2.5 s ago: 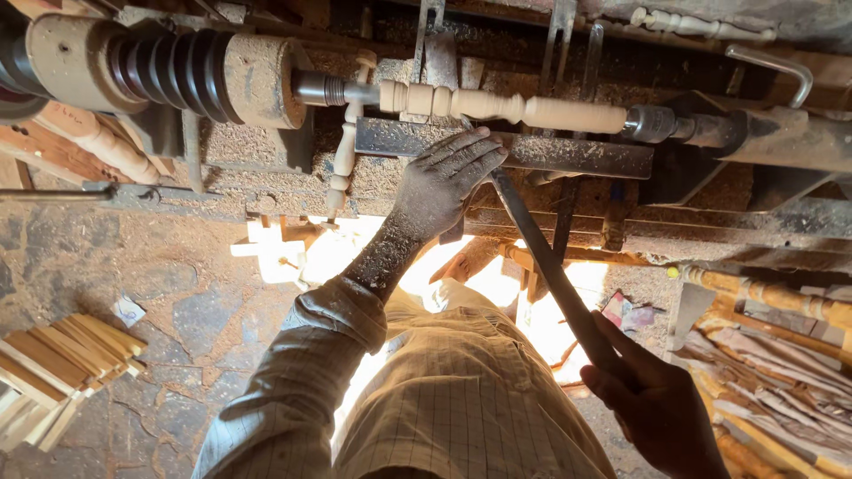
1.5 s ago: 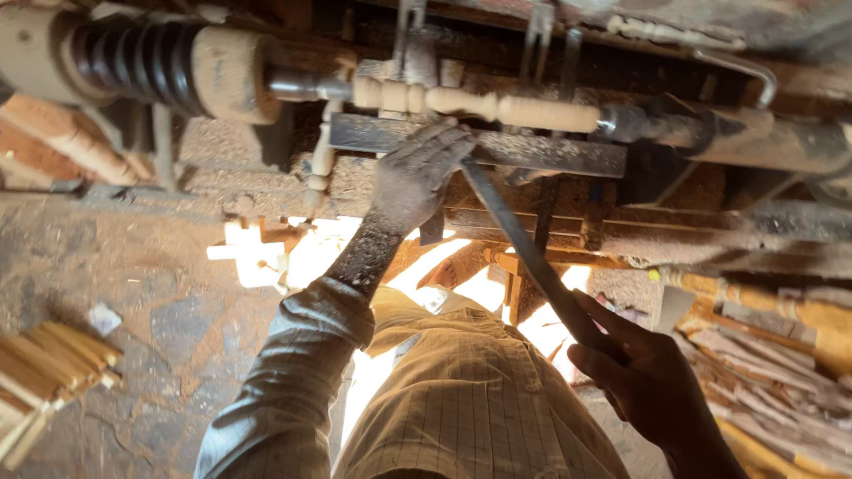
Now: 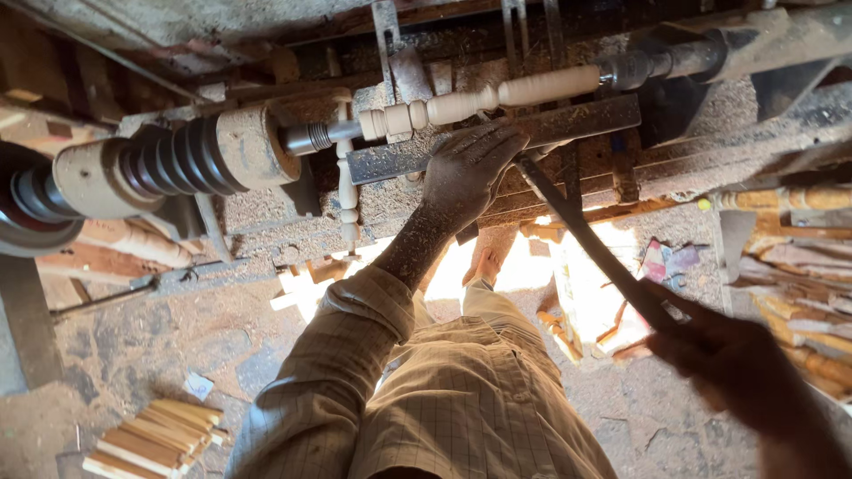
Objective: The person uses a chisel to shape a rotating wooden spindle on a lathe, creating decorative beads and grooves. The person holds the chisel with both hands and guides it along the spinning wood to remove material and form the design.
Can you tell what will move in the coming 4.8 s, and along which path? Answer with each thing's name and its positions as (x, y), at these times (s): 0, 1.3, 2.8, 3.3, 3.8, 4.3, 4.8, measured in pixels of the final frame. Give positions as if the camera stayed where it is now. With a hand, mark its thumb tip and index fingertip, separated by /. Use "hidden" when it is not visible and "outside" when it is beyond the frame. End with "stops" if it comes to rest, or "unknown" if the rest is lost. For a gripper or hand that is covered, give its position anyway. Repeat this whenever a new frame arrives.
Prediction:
long flat metal chisel: (595, 249) (629, 243) (584, 270) (559, 264) (639, 259) (681, 198) (596, 275)
left hand: (515, 158)/(524, 142) (549, 161)/(548, 141) (557, 162)/(587, 140) (570, 160)/(602, 133) (582, 167)/(607, 146) (589, 162)/(589, 131) (574, 171)/(594, 150)
right hand: (650, 338)/(651, 298) (682, 329)/(683, 283) (582, 373)/(617, 338) (517, 353)/(565, 323) (665, 390)/(689, 339) (755, 284)/(737, 251) (600, 407)/(635, 369)

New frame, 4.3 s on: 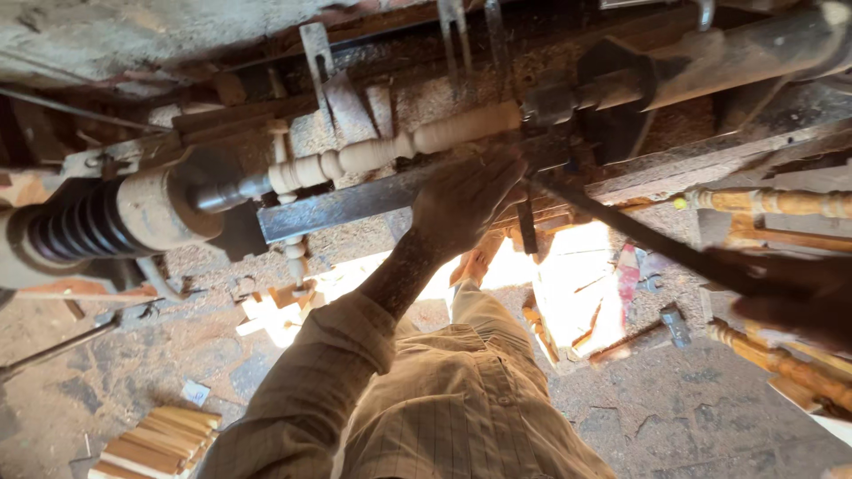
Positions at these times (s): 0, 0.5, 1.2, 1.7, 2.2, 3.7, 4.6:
long flat metal chisel: (626, 226) (539, 310) (560, 305) (632, 243) (539, 299) (540, 284) (548, 299)
left hand: (525, 196)/(521, 165) (512, 204)/(530, 182) (536, 200)/(540, 181) (519, 190)/(525, 168) (507, 198)/(530, 176) (476, 191)/(495, 176) (496, 196)/(511, 181)
right hand: (706, 311)/(694, 271) (547, 441)/(585, 399) (566, 437)/(604, 390) (714, 333)/(709, 284) (553, 432)/(586, 390) (594, 406)/(609, 352) (579, 439)/(610, 383)

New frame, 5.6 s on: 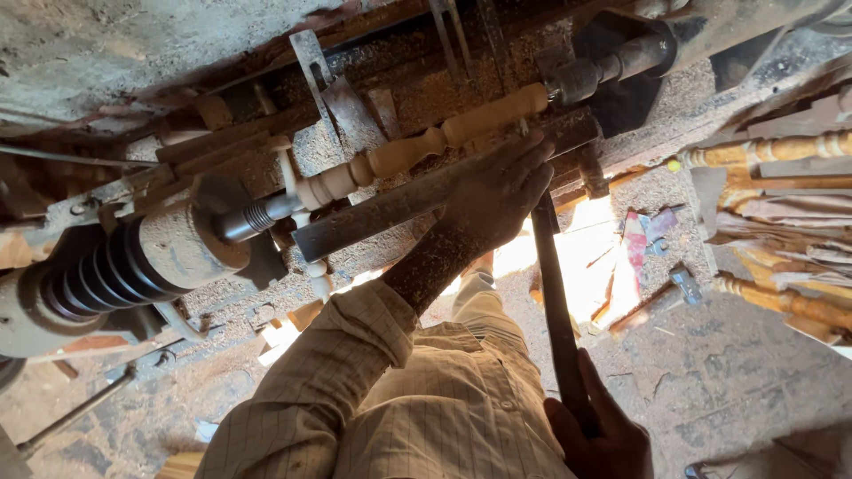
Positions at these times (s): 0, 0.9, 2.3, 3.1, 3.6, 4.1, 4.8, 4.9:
long flat metal chisel: (552, 282) (630, 220) (584, 265) (597, 254) (568, 270) (632, 224) (557, 279) (550, 280)
left hand: (540, 188)/(543, 169) (518, 164)/(532, 147) (528, 182)/(533, 169) (527, 162)/(540, 147) (529, 179)/(540, 159) (527, 171)/(526, 150) (535, 170)/(550, 146) (539, 166)/(552, 143)
right hand: (556, 412)/(587, 363) (728, 298)/(713, 251) (647, 398)/(661, 342) (650, 350)/(654, 303) (595, 396)/(618, 337) (707, 298)/(687, 248) (557, 390)/(596, 344) (541, 387)/(584, 343)

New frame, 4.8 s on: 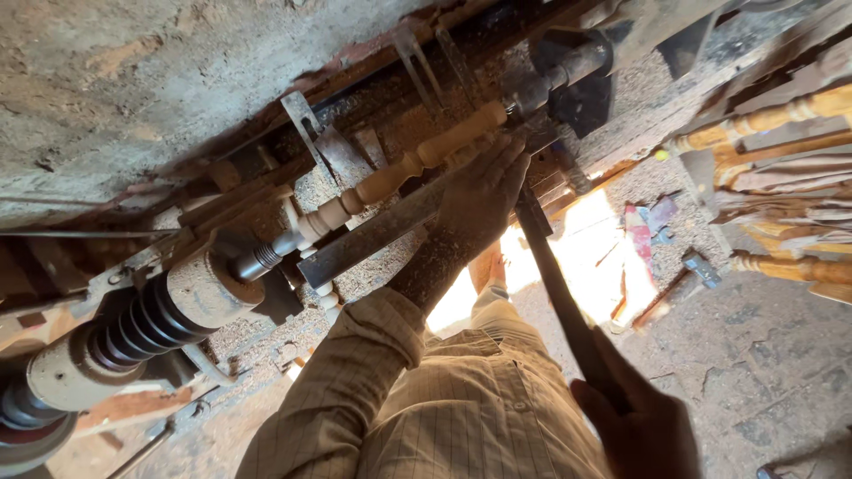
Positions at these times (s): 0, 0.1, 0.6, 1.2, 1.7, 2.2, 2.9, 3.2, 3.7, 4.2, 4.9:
long flat metal chisel: (551, 275) (545, 277) (536, 281) (597, 242) (615, 214) (556, 280) (556, 276) (567, 273) (584, 258) (615, 205) (569, 260)
left hand: (513, 178)/(522, 154) (516, 174)/(524, 152) (515, 171)/(525, 148) (503, 175)/(519, 151) (522, 173)/(516, 154) (523, 188)/(531, 159) (539, 189)/(536, 161) (528, 186)/(535, 162) (518, 181)/(531, 156) (506, 165)/(519, 143) (495, 186)/(507, 160)
right hand: (570, 382)/(602, 333) (552, 381)/(589, 333) (537, 376)/(572, 329) (671, 348)/(670, 291) (714, 279)/(691, 236) (575, 394)/(606, 338) (572, 394)/(605, 340) (596, 391)/(622, 336) (637, 370)/(644, 307) (718, 272)/(694, 226) (640, 371)/(641, 304)

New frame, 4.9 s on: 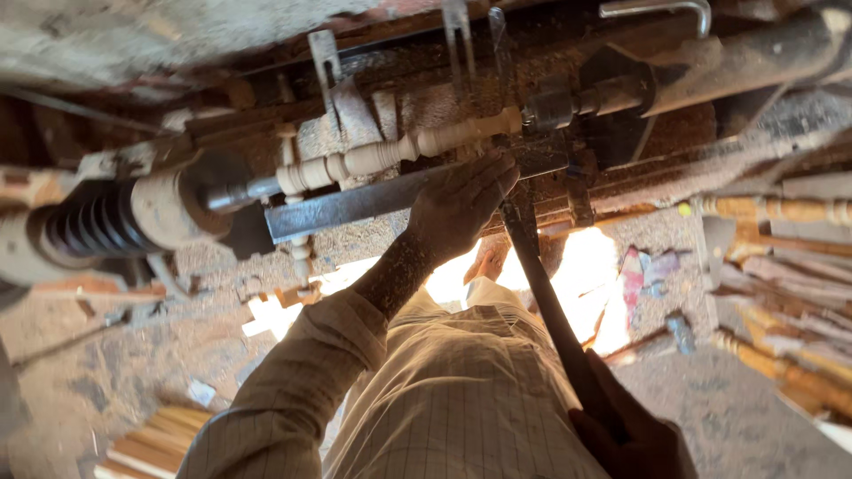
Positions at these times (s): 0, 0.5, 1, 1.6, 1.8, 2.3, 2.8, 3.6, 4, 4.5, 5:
long flat metal chisel: (542, 290) (534, 296) (611, 263) (554, 301) (549, 303) (599, 273) (620, 228) (532, 298) (515, 299) (586, 280) (622, 262)
left hand: (493, 194)/(513, 172) (500, 203)/(516, 187) (504, 183)/(513, 168) (523, 203)/(535, 181) (516, 202)/(522, 188) (515, 186)/(524, 171) (483, 180)/(496, 153) (513, 200)/(535, 172) (499, 203)/(510, 192) (496, 191)/(506, 179) (519, 180)/(533, 160)
right hand: (572, 416)/(598, 354) (548, 437)/(586, 379) (692, 357)/(694, 306) (563, 440)/(598, 380) (558, 436)/(598, 380) (677, 399)/(681, 335) (715, 296)/(693, 250) (528, 423)/(569, 371) (503, 426)/(550, 375) (662, 395)/(671, 335) (698, 362)/(698, 309)

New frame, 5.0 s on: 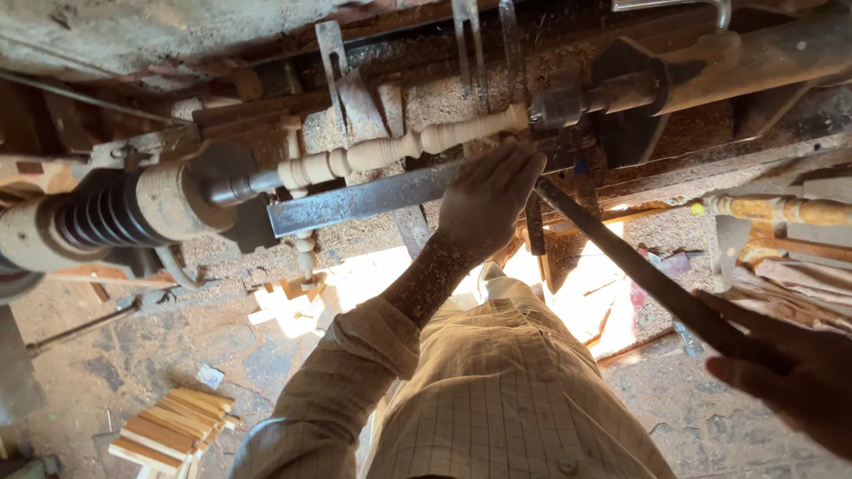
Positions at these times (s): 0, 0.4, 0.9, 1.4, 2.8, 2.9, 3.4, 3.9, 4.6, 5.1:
long flat metal chisel: (632, 262) (573, 294) (519, 299) (517, 295) (612, 236) (614, 229) (604, 224) (570, 272) (527, 335) (451, 155)
left hand: (529, 176)/(543, 156) (527, 189)/(546, 165) (535, 191)/(548, 175) (534, 193)/(549, 171) (502, 168)/(526, 145) (495, 166)/(514, 141) (493, 158)/(506, 136) (505, 172)/(535, 152) (407, 289)/(402, 246) (355, 339)/(340, 319)
right hand: (707, 366)/(710, 312) (603, 436)/(636, 378) (465, 402)/(530, 357) (472, 395)/(531, 354) (695, 329)/(690, 271) (693, 313)/(684, 257) (687, 296)/(675, 250) (608, 386)/(630, 328) (554, 452)/(575, 410) (463, 218)/(475, 198)

